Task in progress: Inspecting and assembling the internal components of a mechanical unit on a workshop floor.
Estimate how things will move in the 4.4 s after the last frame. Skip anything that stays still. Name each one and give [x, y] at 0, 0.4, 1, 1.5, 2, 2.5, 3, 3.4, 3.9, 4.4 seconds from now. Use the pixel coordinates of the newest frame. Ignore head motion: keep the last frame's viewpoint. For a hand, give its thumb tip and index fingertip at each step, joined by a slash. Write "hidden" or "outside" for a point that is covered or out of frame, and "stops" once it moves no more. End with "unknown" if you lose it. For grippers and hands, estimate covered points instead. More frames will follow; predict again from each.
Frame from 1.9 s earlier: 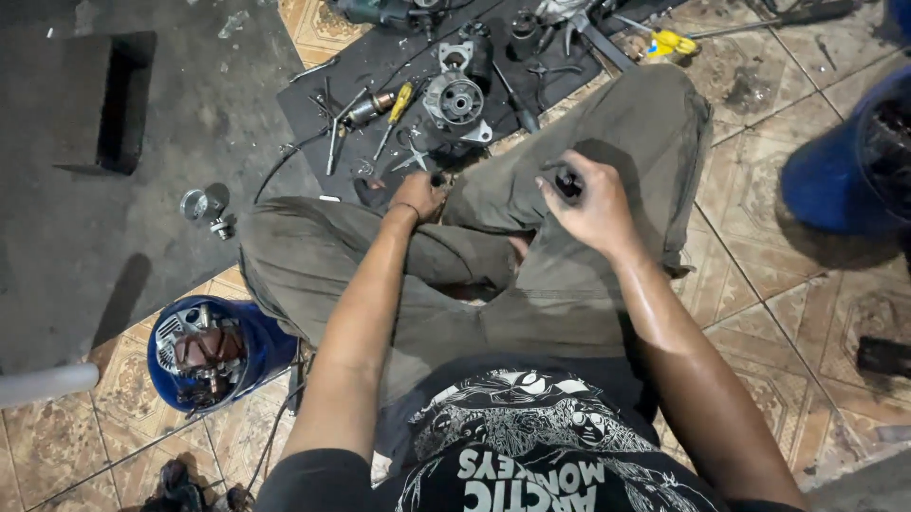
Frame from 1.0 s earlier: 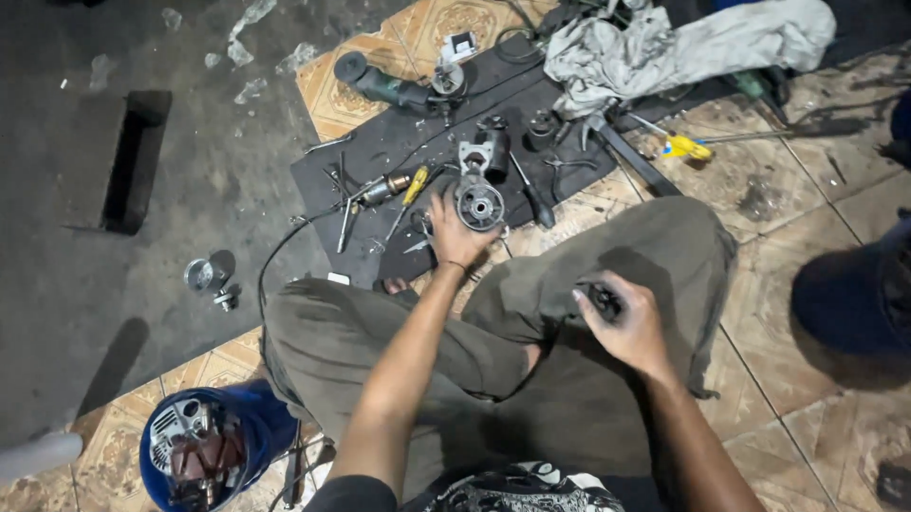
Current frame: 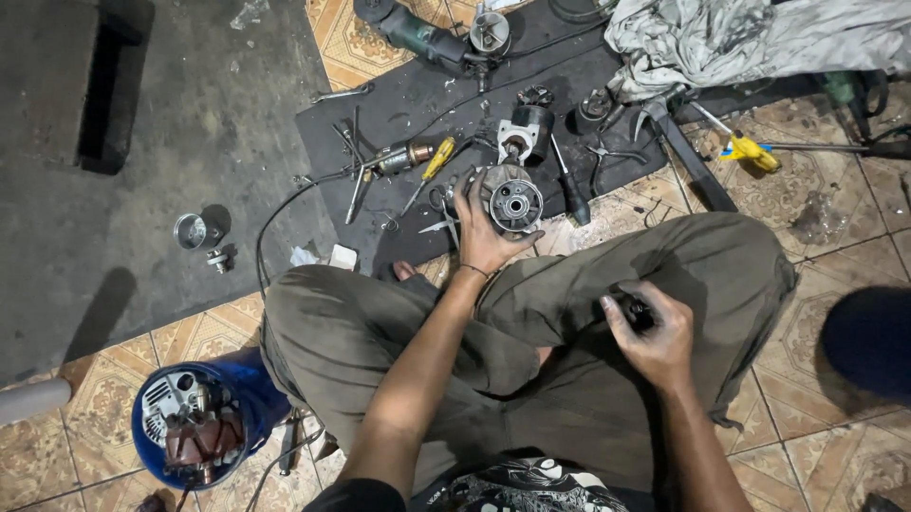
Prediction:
small black cylindrical gear part: [636, 311] [638, 308] [634, 307] [638, 307] [633, 304] [626, 305] [631, 309] [628, 306] [621, 301] [585, 257]
starter motor housing with round silver top: [515, 206] [524, 211] [533, 215] [531, 220] [529, 220] [522, 195] [526, 191] [533, 208] [537, 211] [547, 201]
left hand: [541, 237]/[488, 174] [541, 239]/[484, 173] [545, 233]/[493, 171] [542, 231]/[494, 172] [537, 227]/[482, 175] [520, 239]/[481, 196] [519, 236]/[484, 196] [508, 221]/[470, 175] [517, 219]/[486, 168] [527, 215]/[492, 147]
right hand: [605, 302]/[616, 295] [606, 295]/[617, 286] [607, 298]/[619, 287] [615, 300]/[622, 295] [613, 299]/[628, 285] [607, 302]/[622, 285] [609, 309]/[618, 293] [611, 307]/[618, 292] [607, 300]/[615, 288] [570, 272]/[588, 248]

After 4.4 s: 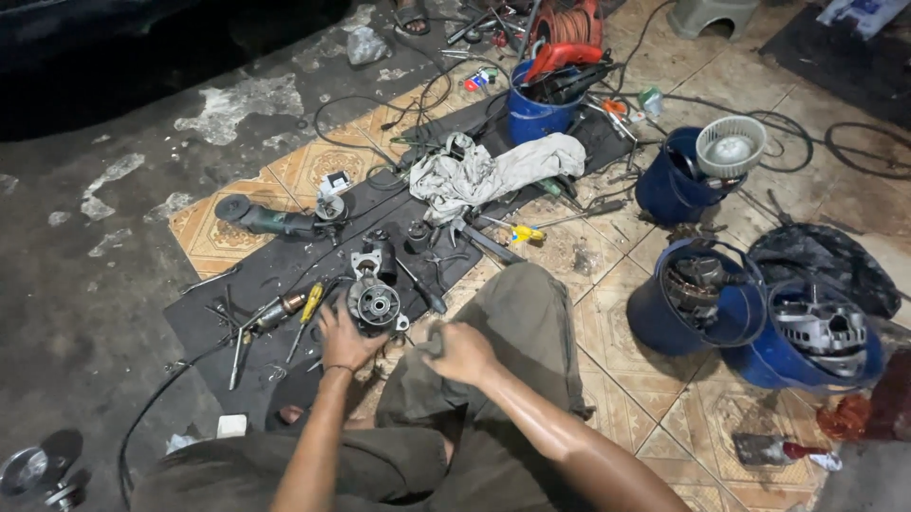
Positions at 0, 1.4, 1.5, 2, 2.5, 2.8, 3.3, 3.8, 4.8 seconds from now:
small black cylindrical gear part: [433, 343] [414, 298] [413, 298] [415, 299] [414, 301] [417, 294] [419, 292] [423, 297] [414, 299]
left hand: [388, 335]/[343, 293] [383, 339]/[352, 287] [382, 340]/[352, 288] [386, 343]/[355, 289] [391, 347]/[352, 295] [391, 343]/[354, 297] [392, 334]/[352, 286] [373, 348]/[336, 298] [230, 404]/[221, 397]
right hand: [425, 357]/[434, 337] [399, 303]/[411, 311] [398, 303]/[410, 311] [399, 303]/[408, 310] [402, 305]/[404, 301] [398, 300]/[409, 295] [400, 298]/[418, 296] [404, 301]/[430, 296] [403, 303]/[416, 294]

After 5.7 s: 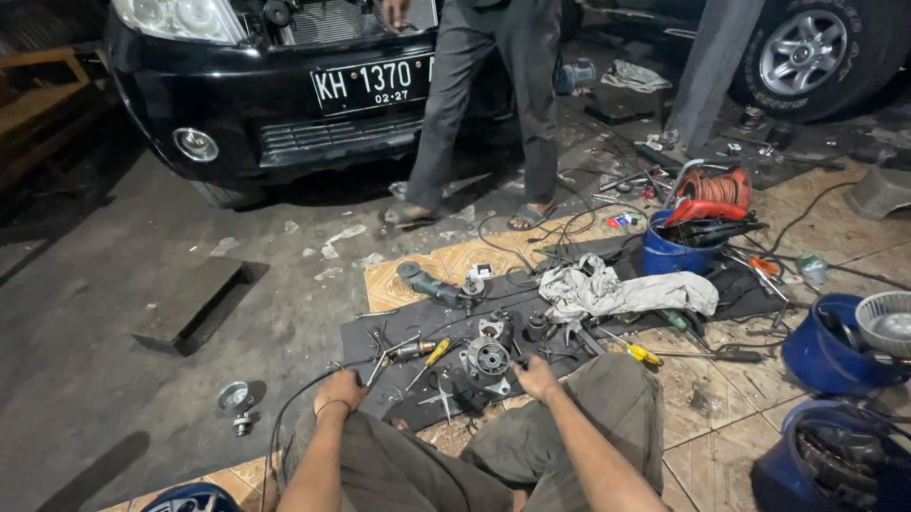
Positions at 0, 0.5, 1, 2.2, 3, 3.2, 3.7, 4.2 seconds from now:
small black cylindrical gear part: [521, 364] [524, 363] [521, 361] [518, 359] [516, 359] [512, 363] [510, 360] [509, 349]
left hand: [365, 388]/[357, 387] [367, 388]/[361, 386] [362, 390]/[354, 388] [357, 390]/[351, 385] [355, 385]/[348, 380] [352, 385]/[346, 381] stops
right hand: [513, 363]/[521, 362] [523, 371]/[516, 360] [517, 371]/[514, 361] [508, 364]/[511, 359] [508, 366]/[505, 360] [504, 370]/[502, 361] [510, 376]/[507, 364] [502, 359]/[500, 356]

